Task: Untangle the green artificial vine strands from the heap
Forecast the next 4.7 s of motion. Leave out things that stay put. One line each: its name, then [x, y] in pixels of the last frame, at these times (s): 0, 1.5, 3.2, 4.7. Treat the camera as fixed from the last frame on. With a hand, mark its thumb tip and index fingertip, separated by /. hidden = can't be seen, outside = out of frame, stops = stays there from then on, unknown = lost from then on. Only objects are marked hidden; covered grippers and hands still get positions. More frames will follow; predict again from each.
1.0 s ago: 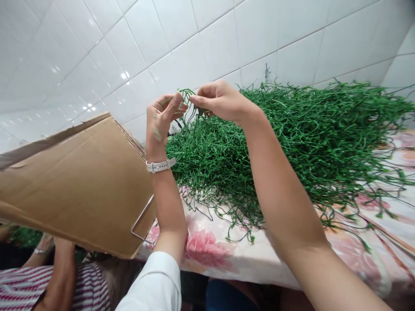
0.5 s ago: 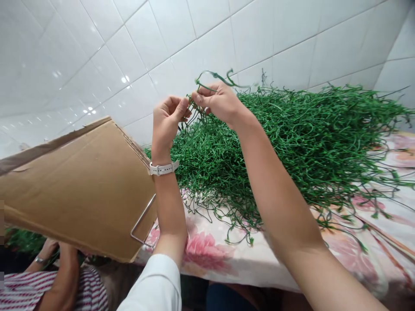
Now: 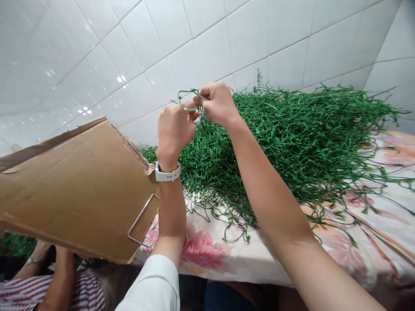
long green artificial vine strand: [196, 97] [243, 88] [201, 89] [219, 87]
left hand: [196, 118]/[197, 125] [208, 102]/[199, 123] unknown
right hand: [191, 95]/[203, 103] [232, 79]/[237, 93] [194, 88]/[207, 96] [199, 38]/[207, 56]

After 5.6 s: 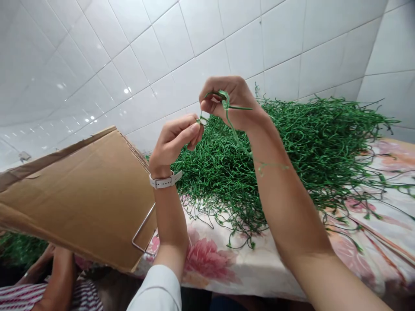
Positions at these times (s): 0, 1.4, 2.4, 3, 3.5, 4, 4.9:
long green artificial vine strand: [220, 102] [232, 87] [209, 113] [204, 115] [196, 121] [214, 108] [264, 73]
left hand: [201, 122]/[191, 143] [234, 116]/[223, 131] [158, 120]/[186, 133] [155, 118]/[174, 133] [151, 122]/[180, 126] [112, 141]/[158, 140] [201, 105]/[212, 122]
right hand: [200, 103]/[207, 109] [212, 88]/[217, 105] [187, 77]/[196, 101] [194, 70]/[195, 101] [209, 74]/[208, 109] unknown

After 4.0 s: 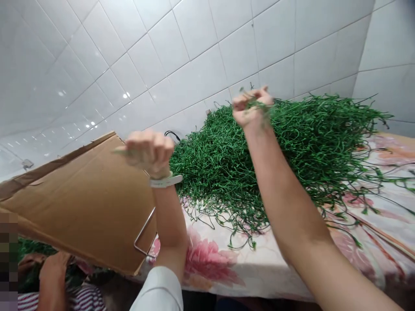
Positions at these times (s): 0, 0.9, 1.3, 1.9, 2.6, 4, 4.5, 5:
long green artificial vine strand: [210, 112] [255, 77] [238, 78] [247, 102] [238, 80] [270, 79] [258, 60] [246, 82]
left hand: [112, 147]/[157, 144] [197, 109]/[209, 124] [233, 123]/[212, 145] [264, 150]/[230, 174] [211, 120]/[213, 126] [197, 117]/[202, 120] [237, 129]/[226, 140] [228, 134]/[222, 150]

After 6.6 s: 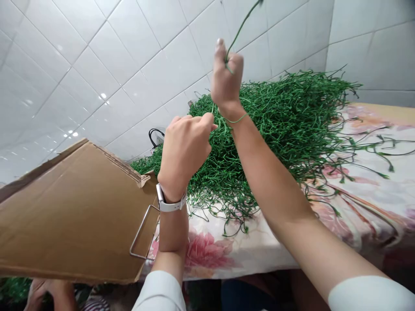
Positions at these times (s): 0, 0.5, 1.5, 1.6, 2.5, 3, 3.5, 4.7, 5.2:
long green artificial vine strand: [227, 59] [230, 49] [238, 20] [215, 54] [238, 26] [224, 66] [248, 51] [292, 43] [388, 81]
left hand: [204, 126]/[206, 140] [184, 124]/[187, 129] [209, 131]/[198, 149] [211, 138]/[210, 159] [197, 120]/[203, 138] [209, 138]/[201, 156] [169, 131]/[163, 107] [214, 141]/[209, 136] [205, 148]/[202, 131]

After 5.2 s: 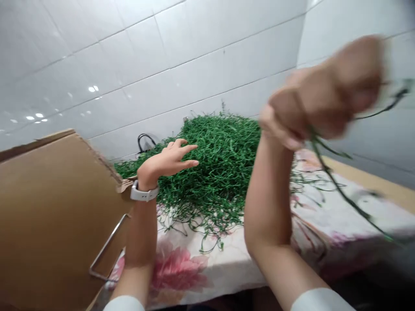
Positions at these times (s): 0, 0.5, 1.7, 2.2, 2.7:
long green artificial vine strand: [318, 143] [228, 69] hidden hidden hidden
left hand: [196, 162]/[194, 147] [195, 165]/[194, 152] [184, 160]/[185, 152] [163, 160]/[162, 156] [155, 140]/[155, 136]
right hand: [330, 43]/[283, 77] [230, 79]/[219, 95] [237, 88]/[234, 88] unknown

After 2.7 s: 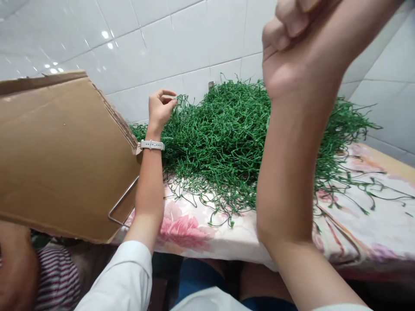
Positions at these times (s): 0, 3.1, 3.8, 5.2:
tangled green artificial vine sprig: [181, 103] [212, 86] [201, 90] [205, 243]
left hand: [175, 102]/[176, 97] [200, 59]/[190, 110] [188, 49]/[190, 102] [211, 210]/[205, 222]

